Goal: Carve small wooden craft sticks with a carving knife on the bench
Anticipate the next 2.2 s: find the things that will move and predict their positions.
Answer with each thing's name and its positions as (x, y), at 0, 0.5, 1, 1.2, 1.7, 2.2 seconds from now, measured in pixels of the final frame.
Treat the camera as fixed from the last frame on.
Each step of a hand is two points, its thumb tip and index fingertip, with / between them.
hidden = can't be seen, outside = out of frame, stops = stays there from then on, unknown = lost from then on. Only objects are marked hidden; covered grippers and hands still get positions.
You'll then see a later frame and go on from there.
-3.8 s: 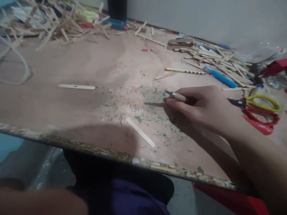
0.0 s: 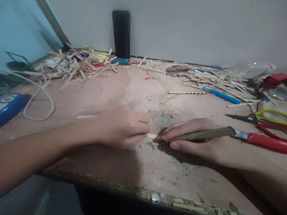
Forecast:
right hand: (165, 145)/(158, 146) (165, 146)/(158, 147) (163, 145)/(157, 145) (163, 145)/(157, 145) (165, 137)/(161, 138) (164, 137)/(161, 139)

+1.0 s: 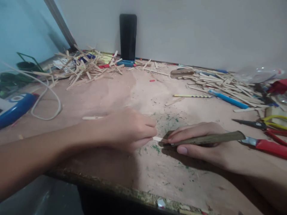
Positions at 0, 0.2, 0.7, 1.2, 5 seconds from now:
wooden-handled carving knife: (208, 139) (207, 140) (209, 136) (207, 138) (214, 135)
flat wooden craft stick: (161, 140) (161, 140) (162, 139) (164, 141) (167, 137)
right hand: (170, 149)/(163, 148) (169, 149)/(163, 149) (171, 141)/(167, 142) (171, 140)/(168, 143) (177, 132)/(174, 138)

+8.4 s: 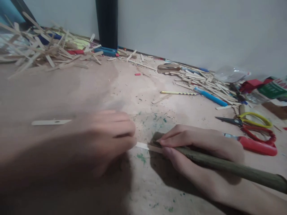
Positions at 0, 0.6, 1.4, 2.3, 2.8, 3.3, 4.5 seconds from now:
wooden-handled carving knife: (217, 165) (219, 155) (209, 177) (201, 174) (203, 191) (206, 189) (200, 182)
flat wooden craft stick: (148, 147) (147, 162) (145, 156) (144, 157) (144, 159) stops
left hand: (124, 137)/(129, 150) (138, 154)/(131, 162) (139, 171)/(147, 152) (138, 170)/(150, 153) (141, 170)/(152, 144) (139, 177)/(155, 144) (145, 175)/(153, 142)
right hand: (163, 143)/(162, 156) (165, 139)/(165, 152) (153, 169)/(153, 181) (155, 162)/(158, 180) (154, 168)/(165, 189) outside/(144, 188) (154, 168)/(157, 181)

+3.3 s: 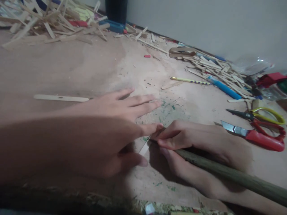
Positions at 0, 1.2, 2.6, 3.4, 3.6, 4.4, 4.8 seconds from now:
wooden-handled carving knife: (217, 170) (211, 163) (216, 165) (220, 184) (223, 186) (215, 172) (214, 171)
left hand: (142, 158)/(158, 130) (148, 156)/(157, 128) (147, 162)/(156, 131) (144, 162)/(158, 129) (134, 164)/(160, 129) (143, 166)/(159, 128) (144, 165)/(160, 128)
right hand: (136, 191)/(149, 166) (159, 150)/(163, 161) (162, 147)/(165, 163) (162, 151)/(167, 172) (161, 151)/(167, 171) (139, 175)/(152, 162) (158, 148)/(160, 167)

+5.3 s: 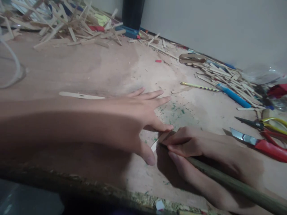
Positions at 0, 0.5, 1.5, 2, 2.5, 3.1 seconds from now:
wooden-handled carving knife: (223, 182) (231, 179) (258, 141) (243, 125) (225, 131) (226, 135)
flat wooden craft stick: (158, 142) (158, 142) (156, 141) (160, 147) (163, 152) (159, 155)
left hand: (154, 164)/(167, 130) (155, 166)/(170, 131) (145, 136)/(139, 142) (147, 134)/(144, 146) (139, 126)/(140, 139) (153, 132)/(148, 138)
right hand: (144, 172)/(157, 159) (170, 152)/(174, 164) (185, 122)/(188, 133) (197, 123)/(204, 148) (181, 142)/(187, 141) (181, 141)/(181, 148)

